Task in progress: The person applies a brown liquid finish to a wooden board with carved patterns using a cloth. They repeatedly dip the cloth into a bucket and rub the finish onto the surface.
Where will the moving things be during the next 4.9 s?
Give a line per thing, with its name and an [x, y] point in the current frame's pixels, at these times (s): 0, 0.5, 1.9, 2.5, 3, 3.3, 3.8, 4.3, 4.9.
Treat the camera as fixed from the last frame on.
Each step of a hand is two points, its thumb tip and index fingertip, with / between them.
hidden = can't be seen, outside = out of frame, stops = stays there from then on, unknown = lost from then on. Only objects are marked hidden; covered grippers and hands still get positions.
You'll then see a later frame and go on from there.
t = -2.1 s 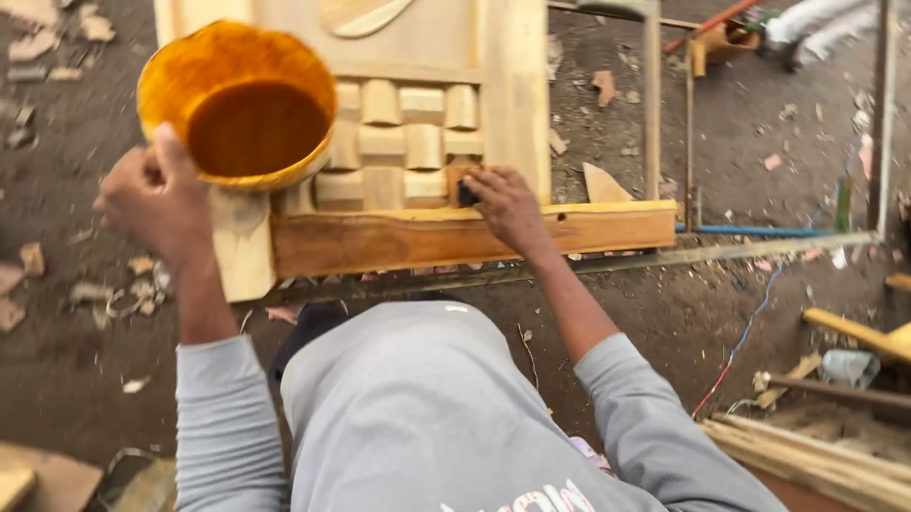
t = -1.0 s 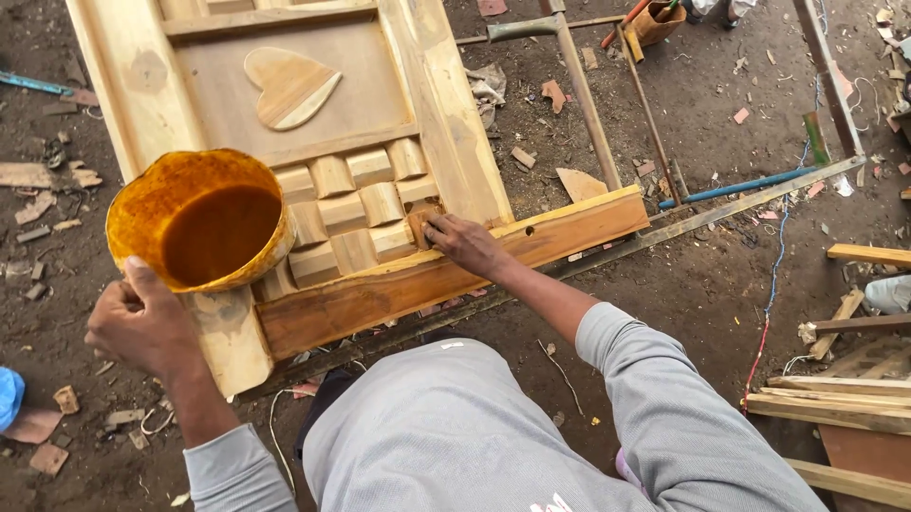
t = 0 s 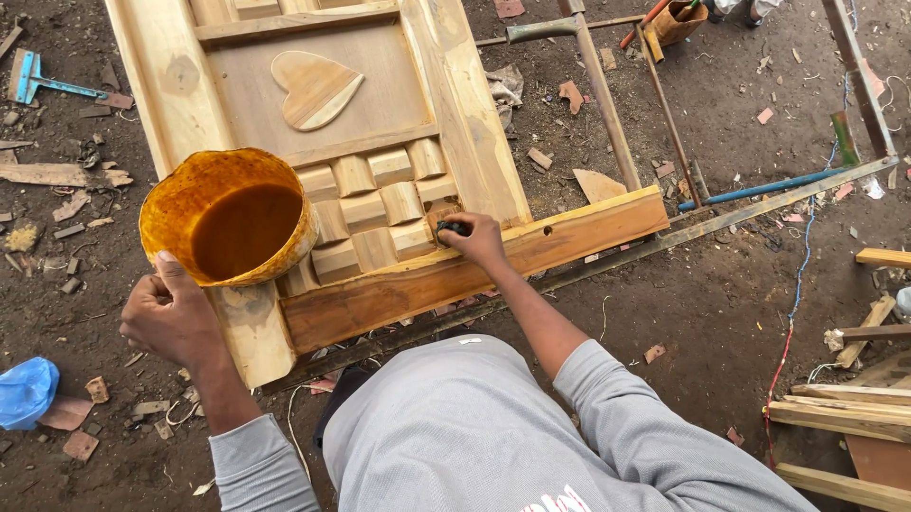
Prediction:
orange-stained plastic bucket: [226, 218] [229, 219] [219, 217] [197, 232] [189, 222] [192, 222] [204, 223] [217, 214] [230, 204]
dark wadded cloth: [453, 229] [424, 237] [314, 200] [211, 219] [212, 216] [198, 211] [188, 195] [431, 168] [439, 176]
left hand: [164, 260]/[184, 292] [166, 255]/[188, 295] [159, 253]/[180, 288] [149, 257]/[168, 300] [143, 251]/[160, 291] [146, 252]/[161, 292] [157, 252]/[169, 290] [155, 250]/[170, 285] [167, 239]/[186, 278]
right hand: [443, 235]/[446, 220] [443, 226]/[424, 223] [326, 206]/[313, 181] [220, 224]/[194, 215] [217, 220]/[204, 210] [203, 219]/[184, 210] [194, 202]/[170, 184] [432, 173]/[435, 157] [434, 175]/[430, 172]

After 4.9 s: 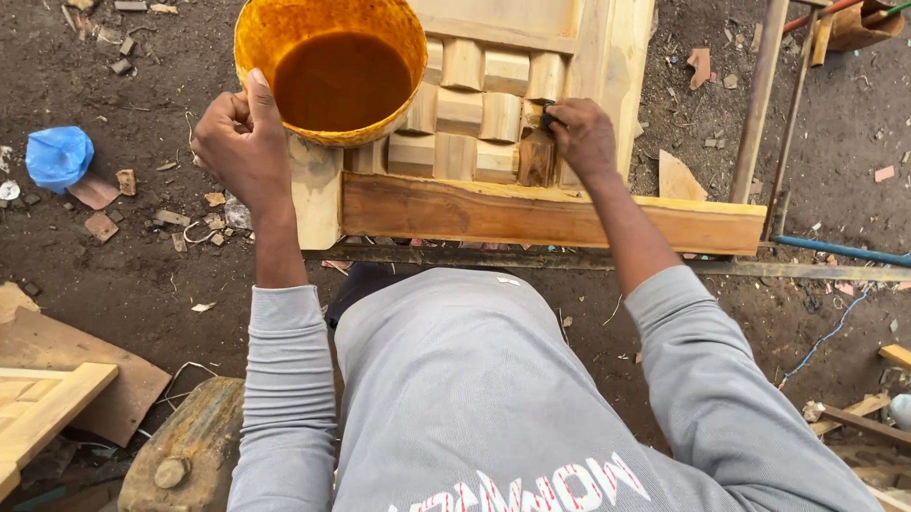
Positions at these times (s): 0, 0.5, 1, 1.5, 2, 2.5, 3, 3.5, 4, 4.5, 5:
orange-stained plastic bucket: [332, 63] [337, 58] [330, 61] [333, 69] [329, 68] [329, 72] [325, 71] [332, 63] [335, 41] stops
dark wadded cloth: [548, 117] [534, 129] [548, 119] [538, 111] [550, 147] [540, 110] [552, 140] [550, 98] [537, 69] [536, 83] [554, 90]
left hand: [255, 78]/[262, 129] [260, 78]/[267, 126] [253, 76]/[258, 132] [255, 84]/[261, 134] [248, 83]/[258, 129] [251, 84]/[259, 132] [246, 83]/[252, 128] [256, 77]/[261, 126] [262, 62]/[261, 111] stops
right hand: [543, 113]/[541, 108] [542, 141]/[535, 135] [553, 120]/[548, 121] [544, 115]/[544, 115] [553, 143]/[547, 143] [548, 112]/[549, 106] [550, 144]/[551, 135] [546, 103]/[551, 93] [551, 81]/[535, 64] [539, 81]/[538, 72] [556, 85]/[560, 77]

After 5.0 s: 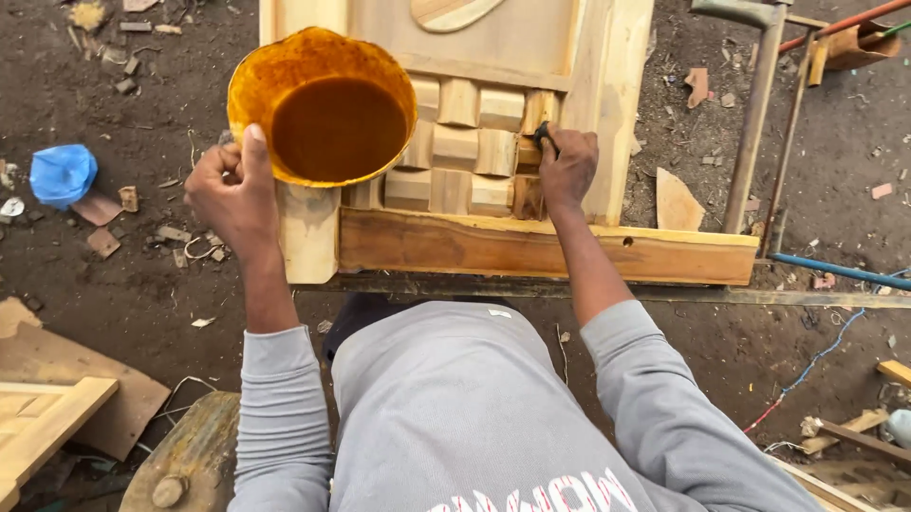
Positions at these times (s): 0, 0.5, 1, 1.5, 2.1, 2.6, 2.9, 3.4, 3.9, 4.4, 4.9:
dark wadded cloth: [544, 137] [551, 123] [552, 113] [554, 107] [553, 123] [548, 123] [552, 112] [543, 132] [531, 113] [531, 115] [526, 107]
left hand: [253, 131]/[249, 176] [251, 121]/[250, 171] [254, 127]/[249, 177] [255, 128]/[247, 179] [252, 129]/[243, 179] [259, 137]/[258, 183] [264, 136]/[266, 186] [261, 135]/[264, 184] [261, 129]/[259, 179] [258, 129]/[256, 176] [256, 128]/[252, 175]
right hand: [546, 132]/[549, 124] [553, 120]/[560, 113] [544, 118]/[570, 96] [562, 108]/[560, 96] [554, 123]/[553, 114] [535, 136]/[552, 110] [549, 119]/[560, 97] [544, 133]/[543, 120] [531, 118]/[532, 97] [537, 122]/[529, 101] [525, 114]/[528, 95]

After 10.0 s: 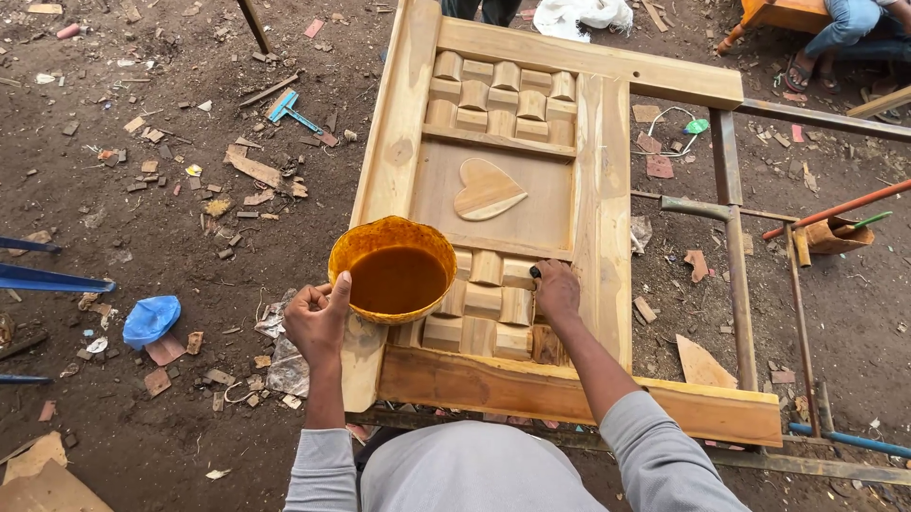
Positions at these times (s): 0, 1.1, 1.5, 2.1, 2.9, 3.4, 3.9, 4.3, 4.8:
orange-stained plastic bucket: [393, 270] [385, 275] [383, 279] [378, 283] [374, 276] [371, 281] [368, 285] [383, 286] [390, 284]
dark wadded cloth: [535, 272] [545, 300] [558, 342] [522, 350] [498, 369] [502, 379] [503, 388] [506, 386] [567, 344]
left hand: [346, 276]/[329, 314] [339, 281]/[321, 315] [335, 286]/[318, 319] [327, 292]/[312, 326] [354, 265]/[337, 294] unknown
right hand: [544, 279]/[539, 270] [538, 305]/[545, 291] [569, 342]/[565, 329] [513, 361]/[526, 338] [494, 373]/[503, 353] [505, 380]/[504, 364] [513, 389]/[508, 371] [522, 381]/[514, 370] [575, 363]/[564, 316]

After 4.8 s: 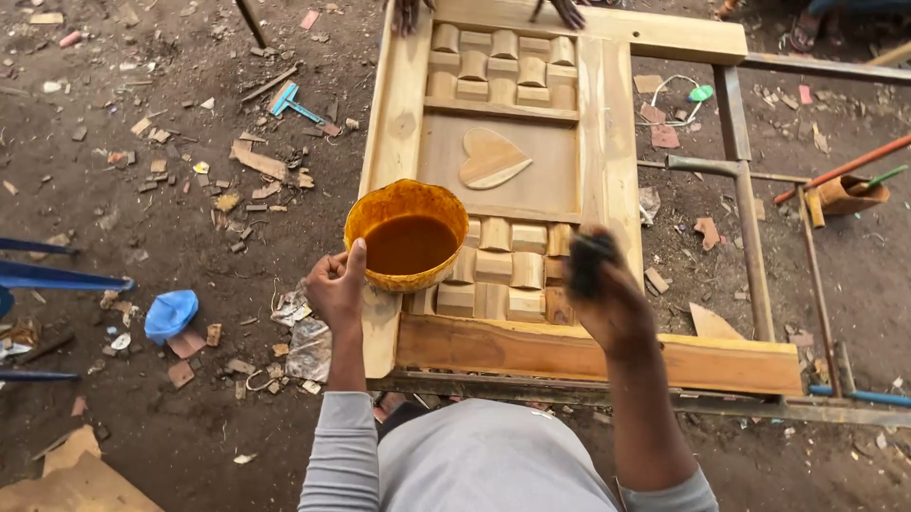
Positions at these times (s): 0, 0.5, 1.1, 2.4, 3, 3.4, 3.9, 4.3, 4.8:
dark wadded cloth: [591, 263] [429, 249] [431, 253] [472, 202] [549, 258] [535, 265] [528, 265] [530, 268] [521, 273]
right hand: [601, 279]/[586, 238] [433, 268]/[413, 238] [431, 271]/[409, 254] [484, 199]/[472, 190] [571, 251]/[551, 248] [547, 262]/[535, 255] [548, 266]/[529, 254] [552, 271]/[529, 254] [531, 278]/[521, 262]

